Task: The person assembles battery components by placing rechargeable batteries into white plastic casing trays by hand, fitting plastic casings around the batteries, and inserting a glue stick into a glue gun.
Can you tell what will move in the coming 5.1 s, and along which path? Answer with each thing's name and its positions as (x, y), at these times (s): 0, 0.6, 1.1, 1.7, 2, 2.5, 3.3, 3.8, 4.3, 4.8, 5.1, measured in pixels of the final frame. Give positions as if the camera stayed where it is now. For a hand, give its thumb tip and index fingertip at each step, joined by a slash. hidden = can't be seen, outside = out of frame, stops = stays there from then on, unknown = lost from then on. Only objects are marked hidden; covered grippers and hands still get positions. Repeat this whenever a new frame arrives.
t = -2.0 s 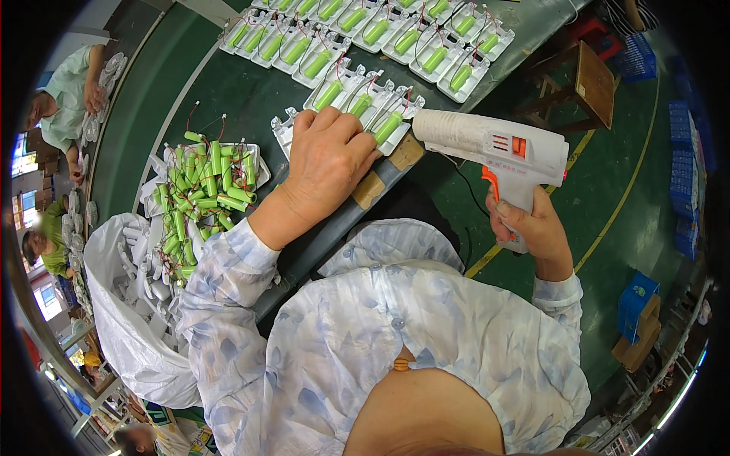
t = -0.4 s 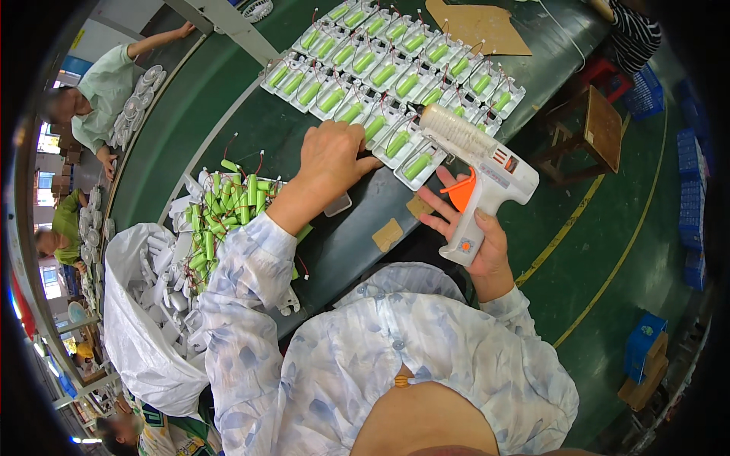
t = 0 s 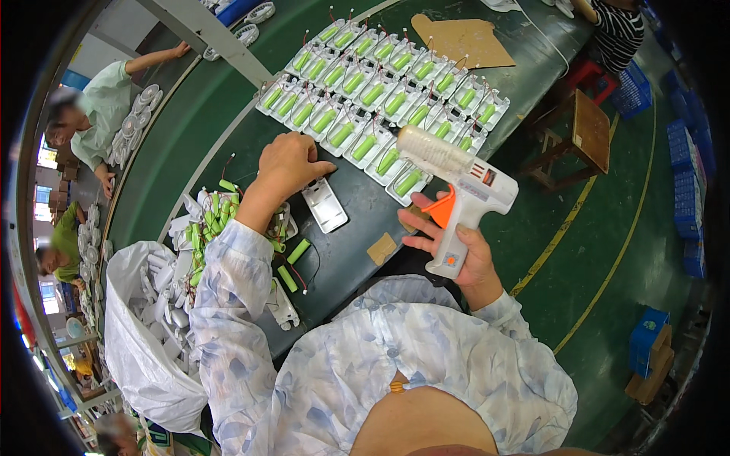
white hot glue gun: (470, 182) (426, 158) (411, 140) (426, 132) (449, 136) (542, 146) (526, 141) (506, 149) (455, 156) (442, 152) (439, 149)
white tray with green battery: (271, 98) (273, 97) (277, 91) (285, 83) hidden hidden hidden hidden hidden hidden hidden
white plastic casing tray: (325, 206) (325, 206) (325, 206) (325, 206) (325, 206) (325, 206) (325, 206) (328, 200) (353, 188) stops
left hand: (327, 168)/(307, 164) (278, 118)/(266, 102) (292, 108)/(276, 94) (296, 102)/(284, 95) (295, 65)/(288, 48) (327, 14)/(322, 24) (352, 16)/(339, 14) (335, 216)/(330, 203) (342, 227)/(344, 196) (234, 249)/(234, 233) (193, 290)/(191, 278)
right hand: (463, 227)/(438, 190) (417, 206)/(392, 168) (402, 187)/(385, 151) (416, 175)/(398, 142) (446, 182)/(418, 148) (533, 188)/(513, 154) (522, 182)/(502, 147) (505, 198)/(477, 157) (457, 212)/(425, 172) (444, 204)/(414, 170) (440, 201)/(411, 169)

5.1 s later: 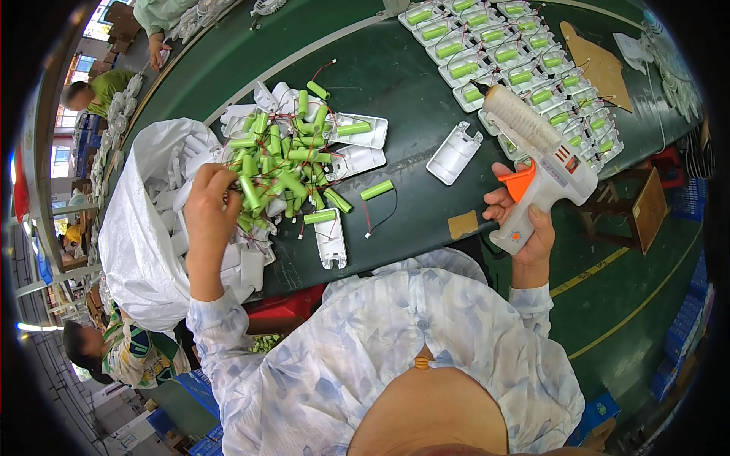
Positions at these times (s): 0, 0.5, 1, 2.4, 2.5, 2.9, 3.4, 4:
white hot glue gun: (552, 160) (549, 162) (540, 155) stops
white plastic casing tray: (454, 154) (454, 154) (454, 154) (454, 154) (454, 154) (459, 157) (469, 175) (469, 175)
white plastic casing tray: (358, 161) (358, 161) (370, 155) (416, 121) (417, 127) (432, 141) (449, 152) (449, 152)
white plastic casing tray: (358, 131) (358, 131) (358, 131) (379, 99) (387, 104) (412, 115) (430, 125) (430, 125)
green battery with wire lead: (376, 189) (376, 189) (376, 189) (376, 189) (376, 189) (376, 189) (376, 189) (370, 138)
left hand: (230, 190)/(233, 177) (260, 169)/(256, 146) (373, 159)/(370, 138) (385, 143)/(387, 142) (384, 147)/(387, 145) (395, 159)/(404, 148) (398, 150)/(402, 139) (374, 141)/(378, 126)

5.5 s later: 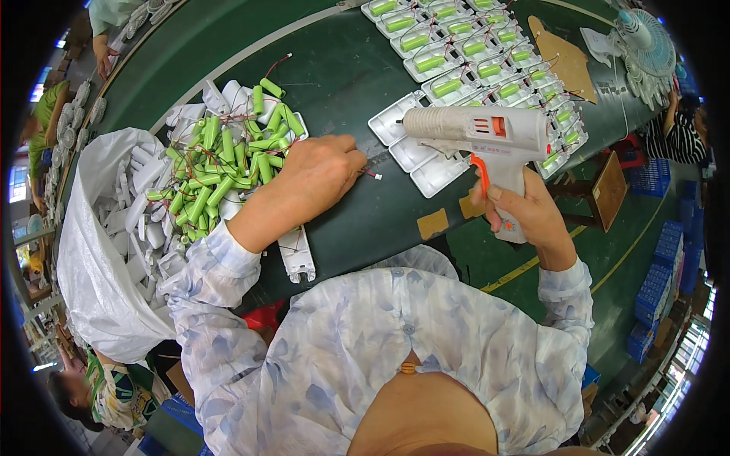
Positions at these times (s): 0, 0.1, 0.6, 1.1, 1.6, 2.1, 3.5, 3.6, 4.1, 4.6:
white hot glue gun: (488, 139) (492, 143) (494, 127) (489, 138) (485, 130) (479, 128) (480, 153) (467, 158) (471, 165) (495, 143)
long translucent glue stick: hidden hidden hidden hidden hidden hidden (635, 56) (643, 82) (644, 177) (640, 184)
left hand: (353, 172)/(355, 167) (353, 170)/(351, 167) (315, 146)/(314, 114) (203, 14)/outside unknown
right hand: (490, 191)/(481, 186) (493, 192)/(478, 177) (506, 182)/(474, 158) (495, 182)/(469, 157) (492, 178)/(466, 151) (489, 178)/(462, 150) (466, 198)/(456, 181) (458, 199)/(449, 183) (456, 196)/(447, 183) (494, 201)/(478, 176)

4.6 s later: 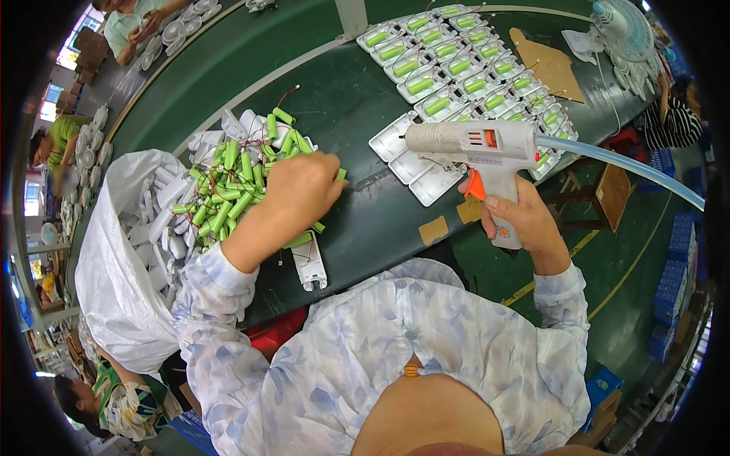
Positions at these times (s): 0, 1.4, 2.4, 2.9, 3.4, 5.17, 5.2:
white hot glue gun: (484, 148) (481, 153) (486, 147) (486, 154) (477, 162) (497, 181) (498, 182)
long translucent glue stick: (625, 163) (613, 167) (616, 172) (616, 178) (630, 235) (627, 204) (627, 204)
green battery with wire lead: (339, 176) (370, 158) (395, 136) stops
left hand: (342, 183)/(329, 175) (367, 142)/(369, 138) (380, 100)/(379, 81) (396, 125)/(401, 108) (558, 223)/(565, 202) (352, 164)/(353, 151) (352, 164)/(353, 152)
right hand: (488, 201)/(472, 181) (484, 201)/(467, 185) (485, 194)/(471, 182) (487, 201)/(474, 193) (482, 225)/(488, 203) (496, 229)/(486, 223) (496, 229)/(487, 223)

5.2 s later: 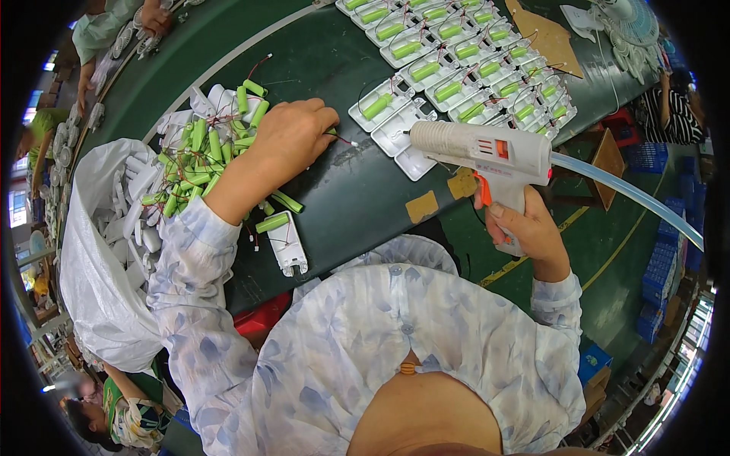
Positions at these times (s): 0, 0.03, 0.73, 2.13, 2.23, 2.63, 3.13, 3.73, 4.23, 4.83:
white hot glue gun: (493, 156) (493, 156) (499, 162) (504, 159) (508, 160) (512, 183) (511, 188) (513, 192) stops
long translucent glue stick: (633, 192) (633, 192) (630, 206) (628, 201) (630, 205) (635, 223) (635, 230) (630, 233) (629, 242) (630, 243)
green battery with wire lead: (328, 132) (329, 133) hidden (398, 131) stops
green battery with wire lead: hidden hidden hidden (273, 151) (283, 136) (336, 190) (337, 201) (378, 176) (418, 160) (420, 155)
left hand: (330, 138)/(332, 124) (331, 137)/(331, 125) (408, 119)/(407, 114) (264, 140)/(264, 131) (263, 129)/(258, 125) (328, 165)/(324, 156) (344, 184)/(347, 172) (383, 158)/(382, 151) (421, 141)/(427, 136) (340, 138)/(345, 119)
right hand: (492, 208)/(480, 201) (492, 208)/(480, 201) (495, 215)/(480, 190) (502, 211)/(484, 180) (506, 213)/(489, 182) (511, 231)/(496, 206) (507, 238)/(494, 216) (511, 241)/(496, 210) (511, 244)/(497, 212) (512, 236)/(497, 212)

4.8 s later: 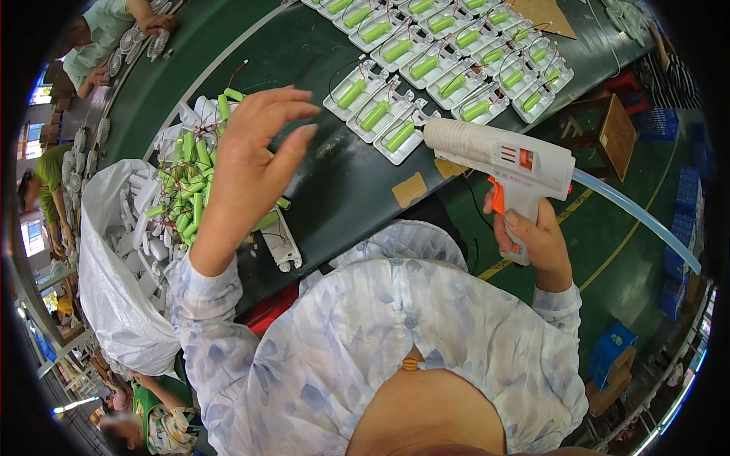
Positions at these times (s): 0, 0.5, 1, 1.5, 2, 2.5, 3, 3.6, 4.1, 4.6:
white hot glue gun: (513, 163) (515, 164) (517, 158) (484, 170) (470, 180) (429, 188) (440, 184) (452, 191) (452, 177) (450, 185)
long translucent glue stick: (643, 213) (638, 198) (638, 203) (627, 197) (622, 193) (604, 191) (606, 191) (607, 202) stops
white plastic casing tray: (279, 242) (285, 252) (326, 179) (344, 171) (342, 172) (342, 172) (342, 172) (342, 172) (335, 177) (336, 174)
green battery with wire lead: (266, 220) (288, 214) (311, 209) (332, 202) (306, 189) hidden hidden hidden (332, 177) (333, 175)
left hand: (308, 132)/(310, 112) (278, 233)/(291, 224) (305, 179)/(303, 169) (342, 223)/(322, 197) (290, 172)/(283, 152) (306, 144)/(298, 120) (297, 129)/(292, 123) (341, 162)/(344, 157) (329, 196)/(319, 162) (330, 201)/(314, 154)
right hand: (509, 213)/(493, 188) (514, 211)/(492, 180) (516, 212)/(493, 176) (493, 226)/(469, 189) (477, 234)/(455, 197) (438, 240)/(422, 205) (446, 239)/(433, 214) (455, 242)/(438, 206) (452, 231)/(438, 203) (455, 237)/(439, 214)

